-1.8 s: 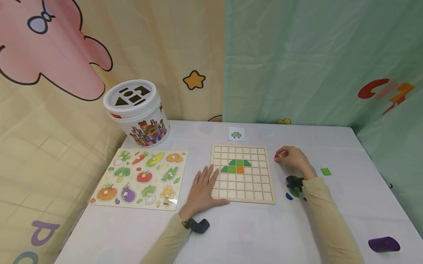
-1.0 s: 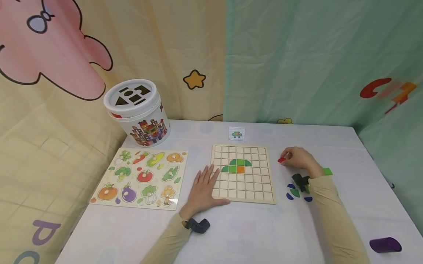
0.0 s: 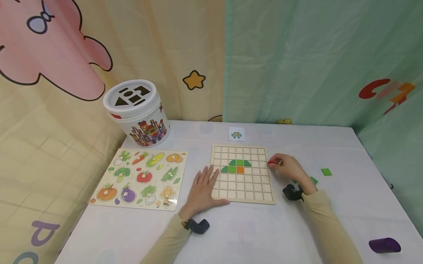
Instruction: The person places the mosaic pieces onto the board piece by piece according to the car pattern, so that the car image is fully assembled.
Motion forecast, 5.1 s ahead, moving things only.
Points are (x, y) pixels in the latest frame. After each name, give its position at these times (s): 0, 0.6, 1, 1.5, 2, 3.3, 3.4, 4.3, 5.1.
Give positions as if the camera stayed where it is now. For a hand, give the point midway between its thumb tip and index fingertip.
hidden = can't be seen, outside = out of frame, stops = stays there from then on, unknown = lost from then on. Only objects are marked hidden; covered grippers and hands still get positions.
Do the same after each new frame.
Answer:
red quarter-circle tile: (271, 163) (249, 170) stops
dark green quarter-circle tile: hidden (296, 179) (296, 179) (296, 179) (296, 179) (295, 179) (294, 178) (292, 178) (287, 172)
right hand: (269, 165) (248, 173) (246, 171) (248, 172) (256, 176) (297, 182) (297, 181) (293, 181) (286, 175)

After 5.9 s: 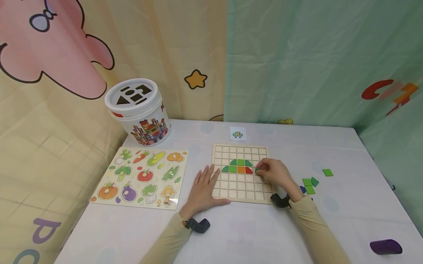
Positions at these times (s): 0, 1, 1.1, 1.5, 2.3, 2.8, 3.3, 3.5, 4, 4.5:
dark green quarter-circle tile: (315, 182) (315, 182) (315, 182) (315, 182) (315, 182) (315, 182) (315, 182) (314, 181) (313, 179) (296, 168)
right hand: (257, 171) (256, 169) (255, 170) (256, 171) (261, 175) (299, 176) (319, 186) (319, 185) (317, 183) (297, 171)

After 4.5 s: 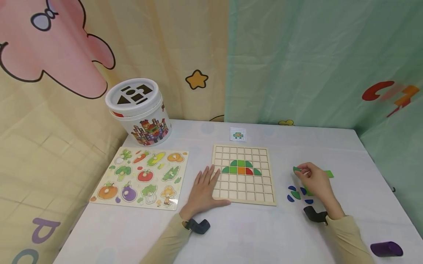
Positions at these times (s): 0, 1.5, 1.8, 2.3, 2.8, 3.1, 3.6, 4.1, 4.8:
dark green quarter-circle tile: (296, 169) (225, 175) stops
right hand: (297, 172) (225, 176) (225, 176) (225, 177) (227, 179) (234, 179) (278, 176) (307, 185) (308, 184)

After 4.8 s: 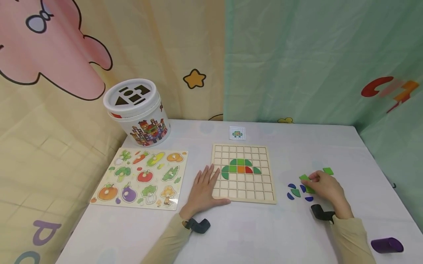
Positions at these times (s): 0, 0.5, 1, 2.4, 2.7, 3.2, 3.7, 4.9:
light green square tile: (304, 178) (300, 177) (280, 171) (233, 176) stops
right hand: (308, 182) (302, 180) (282, 174) (233, 176) (233, 176) (234, 177) (241, 180) (313, 188)

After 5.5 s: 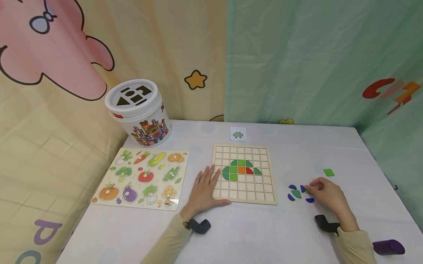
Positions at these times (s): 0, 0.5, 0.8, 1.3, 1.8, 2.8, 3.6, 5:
light green square tile: (309, 190) (308, 187) (307, 183) (307, 182) (281, 175) (241, 177) stops
right hand: (310, 188) (311, 191) (311, 187) (310, 185) (281, 177) (242, 179) (242, 177) (312, 166)

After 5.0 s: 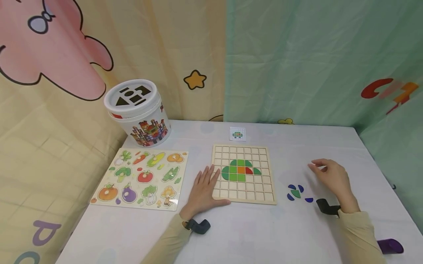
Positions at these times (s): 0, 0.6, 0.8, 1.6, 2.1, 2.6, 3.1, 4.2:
light green square tile: (325, 169) (328, 171) (327, 171) (324, 170) (309, 169) (273, 175) (252, 178) (249, 177)
right hand: (311, 165) (334, 171) (334, 174) (327, 174) (311, 172) (274, 177) (253, 179) (250, 178)

